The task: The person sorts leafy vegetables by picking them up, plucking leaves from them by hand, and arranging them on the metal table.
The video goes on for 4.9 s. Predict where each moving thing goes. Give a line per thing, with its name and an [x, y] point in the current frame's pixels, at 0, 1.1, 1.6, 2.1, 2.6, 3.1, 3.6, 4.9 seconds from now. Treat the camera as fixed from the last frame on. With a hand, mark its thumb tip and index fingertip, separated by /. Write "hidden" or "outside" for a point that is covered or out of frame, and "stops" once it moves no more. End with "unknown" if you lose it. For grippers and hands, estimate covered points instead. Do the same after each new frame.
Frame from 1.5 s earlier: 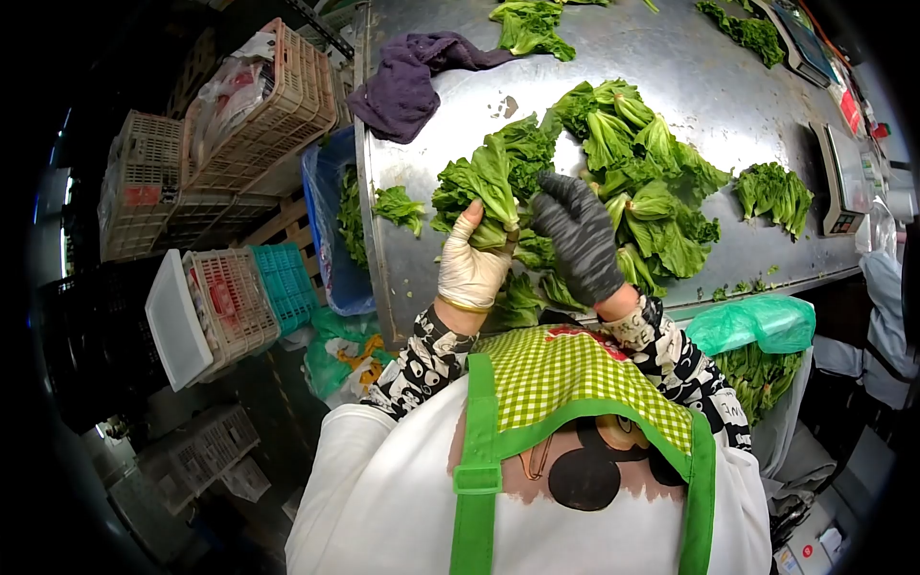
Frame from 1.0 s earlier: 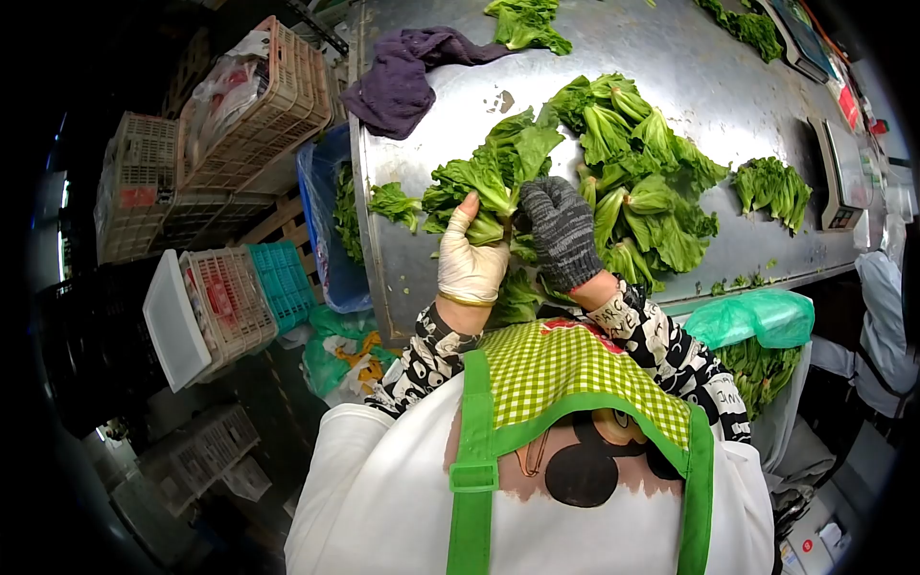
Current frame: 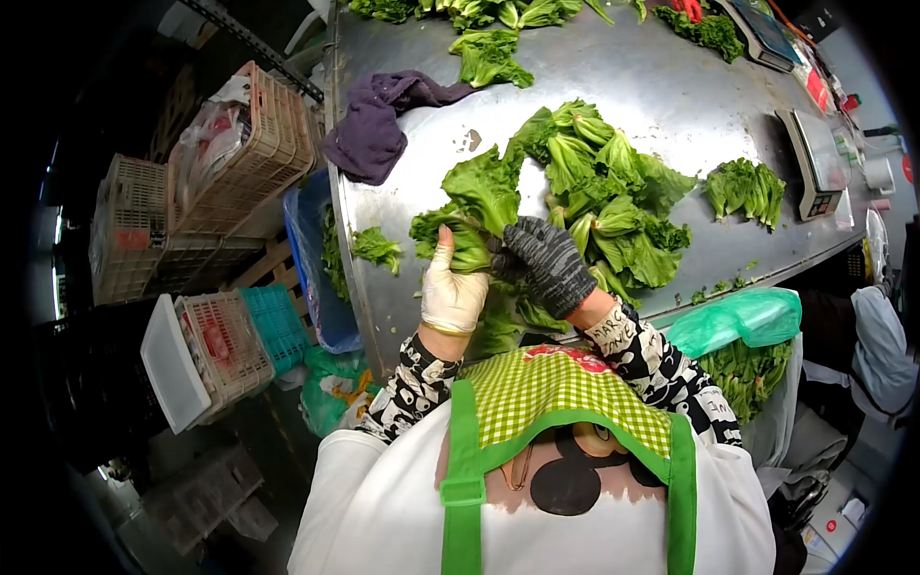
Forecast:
bunch of green lettuce: [463, 223] [694, 160] [787, 195] [774, 195] stops
small green lettuce head: hidden hidden hidden [515, 258] [515, 258] [515, 258] [495, 252] [459, 267]
loose lettuce leaves: [499, 319] [499, 319] [499, 319] [499, 319] [501, 322] [405, 239] [401, 257] [401, 257]
left hand: [445, 227]/[459, 216] [641, 186]/[626, 159] [543, 222]/[546, 206] [452, 291]/[450, 275] [497, 351]/[500, 292] [406, 249]/[377, 218] [450, 288]/[452, 289] [477, 275]/[477, 278]
right hand: [503, 251]/[495, 237] [692, 185]/[688, 166] [794, 210]/[795, 208] [791, 194]/[796, 190] [560, 319]/[563, 296] [498, 319]/[501, 282] [530, 262]/[536, 258] [506, 285]/[497, 273]

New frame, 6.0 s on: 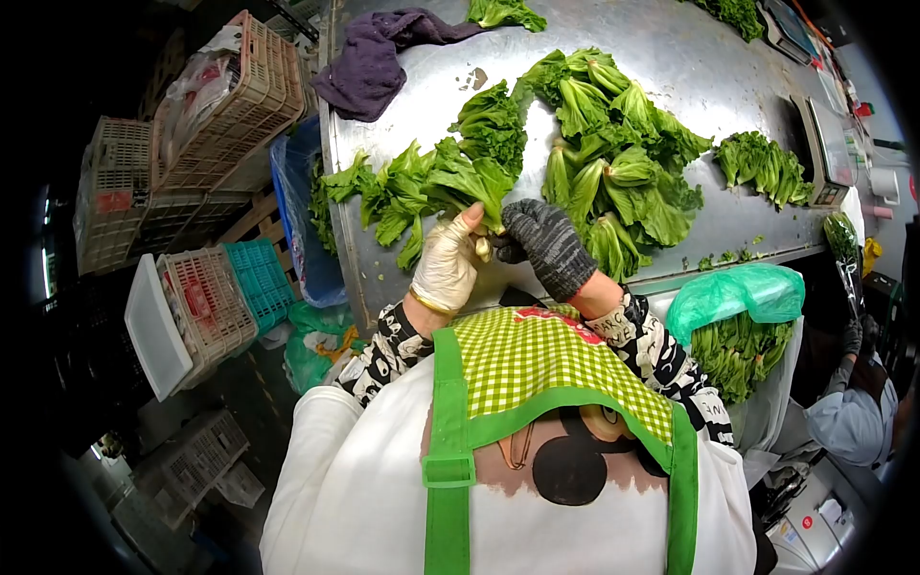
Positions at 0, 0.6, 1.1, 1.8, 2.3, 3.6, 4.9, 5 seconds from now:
small green lettuce head: [471, 187] [449, 191] [449, 185] [501, 158] [484, 129] [451, 159] [488, 165] [486, 163]
curly green lettuce head: [493, 137] [493, 137] [493, 137] [509, 107] [496, 121] hidden hidden hidden
left hand: [468, 207]/[481, 204] [466, 203]/[464, 209] [480, 204]/[479, 194] [486, 151]/[489, 143] [467, 141]/[492, 135] [467, 165]/[474, 161] [494, 182]/[494, 175] [490, 174]/[490, 169]
right hand: [501, 226]/[499, 229] [488, 240]/[489, 209] [481, 244]/[483, 250] [487, 272]/[494, 260] [528, 198]/[525, 185] [551, 176]/[545, 179] [532, 200]/[528, 177] [545, 187]/[538, 171]

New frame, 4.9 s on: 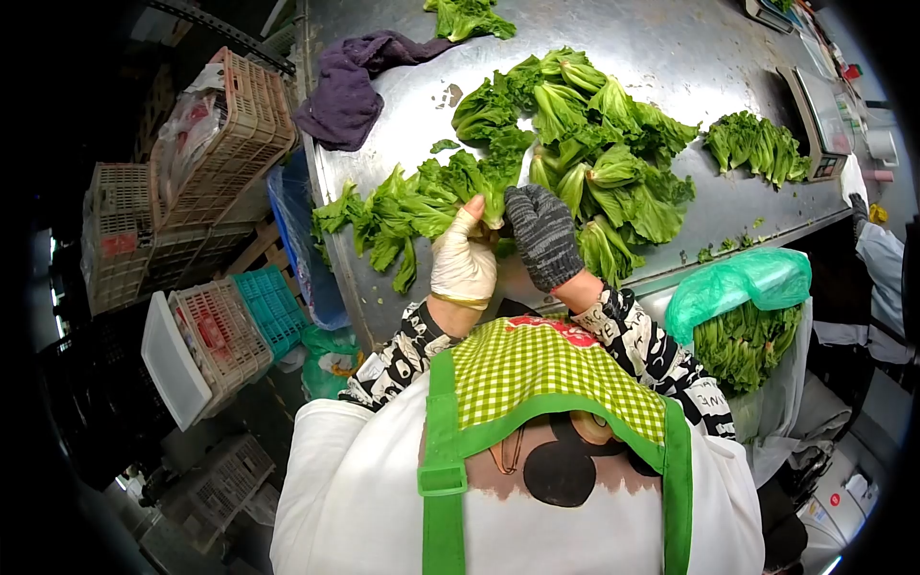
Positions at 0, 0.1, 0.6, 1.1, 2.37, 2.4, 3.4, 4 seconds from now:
small green lettuce head: [467, 184] [465, 183] [457, 175] [467, 182] [688, 122] [703, 122] [713, 144] [713, 144]
leafy green lettuce head: [483, 115] [483, 115] [483, 115] [483, 115] [483, 115] [483, 115] [471, 112] [488, 154]
left hand: [472, 202]/[473, 194] [468, 195]/[469, 189] [457, 190]/[466, 181] [478, 198]/[487, 189] [590, 217]/[567, 165] [581, 215]/[562, 169] [463, 120]/[467, 118] [469, 178]/[480, 170]
right hand: [513, 215]/[507, 193] [524, 201]/[516, 186] [489, 231]/[502, 205] [503, 223]/[508, 211] [673, 131]/[727, 105] [689, 129]/[736, 106] [646, 185]/[658, 148] [514, 199]/[504, 184]

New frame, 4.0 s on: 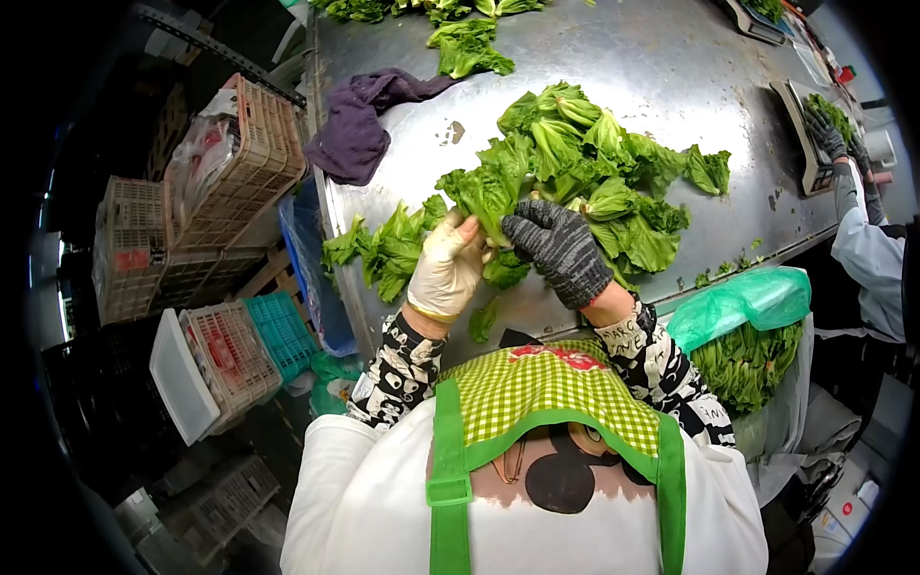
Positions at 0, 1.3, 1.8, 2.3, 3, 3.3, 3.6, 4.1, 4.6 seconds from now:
leafy green lettuce head: [486, 194] [459, 212] [454, 221] [430, 209] [452, 161] [462, 173] [464, 186] [454, 206] [427, 195]
green lettuce head: [513, 167] [513, 167] [513, 167] [513, 167] [468, 143] [474, 159] hidden hidden hidden
left hand: [468, 218]/[478, 209] [459, 219]/[474, 216] [476, 232]/[477, 226] [465, 206]/[465, 198] [453, 166]/[463, 166] [467, 189]/[482, 185] [480, 206]/[498, 203] [487, 213]/[489, 207] [434, 223]/[449, 189]
right hand: [510, 236]/[502, 222] [493, 266]/[491, 245] [498, 244]/[496, 236] [508, 235]/[502, 241] [511, 227]/[507, 221] [512, 207]/[515, 182] [512, 215]/[510, 197] [520, 225]/[524, 215] [512, 219]/[499, 204]

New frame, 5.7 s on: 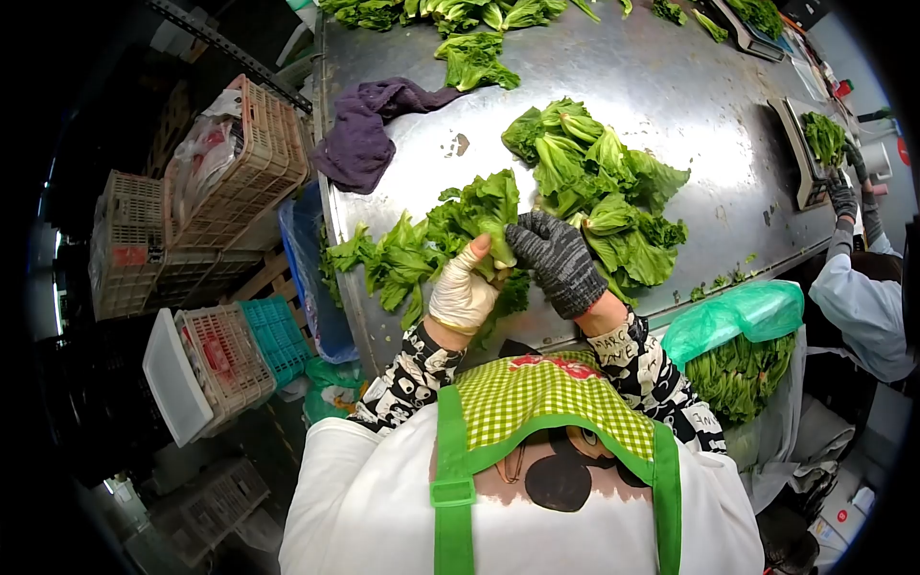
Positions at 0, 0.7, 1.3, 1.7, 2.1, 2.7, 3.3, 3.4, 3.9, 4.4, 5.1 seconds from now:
leafy green lettuce head: [480, 216] [502, 203] [675, 143] [729, 176] [720, 181] [720, 181] [720, 181] [720, 181] hidden hidden hidden
long pale lettuce head: [571, 235] [571, 235] [571, 235] [565, 244] [556, 259] [487, 217] [446, 232] [449, 227] [480, 203] [482, 204] [443, 189]
left hand: [481, 236]/[486, 235] [486, 238]/[495, 230] [567, 194]/[558, 196] [571, 248]/[556, 226] [553, 270]/[558, 244] [495, 254]/[501, 243] [464, 232]/[474, 231] [468, 232]/[483, 232] [475, 225]/[489, 216] [492, 251]/[505, 225] [481, 206]/[471, 195]
right hand: [512, 238]/[503, 232] [498, 261]/[524, 192] [664, 168]/[663, 152] [726, 186]/[734, 192] [619, 241]/[615, 206] [535, 235]/[533, 224] [498, 262]/[497, 222] [506, 255]/[504, 227] [529, 245]/[518, 236] [517, 248]/[522, 237] [489, 308]/[498, 296]

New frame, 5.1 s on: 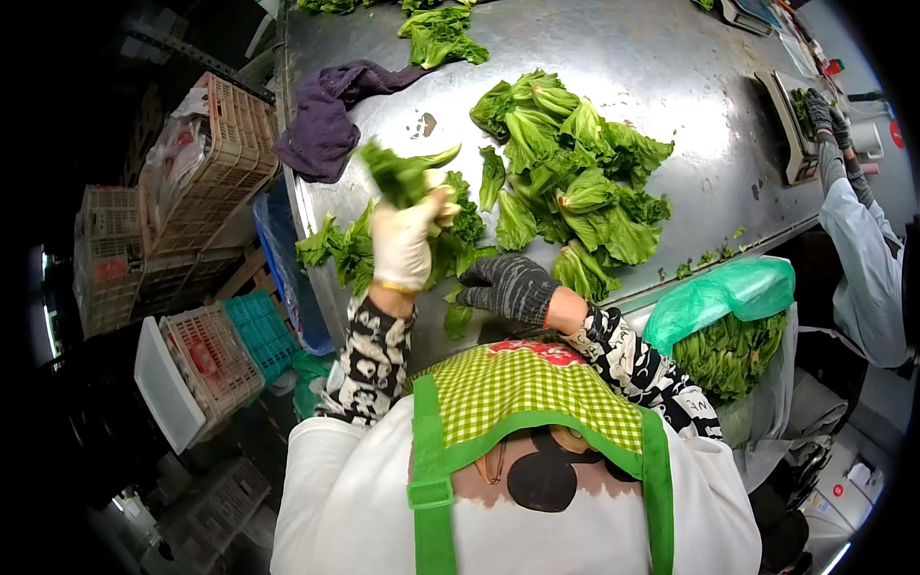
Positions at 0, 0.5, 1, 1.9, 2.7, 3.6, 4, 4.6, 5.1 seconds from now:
long pale lettuce head: [402, 175] [454, 195] [436, 190] [432, 207] [425, 211] [424, 219] [410, 205] [442, 186] [450, 189]
broad green lettuce head: [539, 184] [536, 187] [460, 173] [449, 187] [446, 191] hidden hidden hidden hidden
left hand: [444, 190]/[434, 179] [507, 213]/[520, 202] [460, 198]/[469, 190] [453, 210]/[450, 202] [435, 212]/[434, 207] [448, 217]/[447, 213] [425, 228]/[437, 204] [453, 201]/[467, 185] [459, 198]/[478, 186]
right hand: [461, 296]/[471, 281] [489, 301]/[495, 282] [492, 245]/[497, 221] [490, 216]/[493, 213] [480, 220]/[483, 204] [506, 220]/[503, 195] [471, 248]/[466, 226] [498, 229]/[498, 206] [516, 210]/[517, 188]

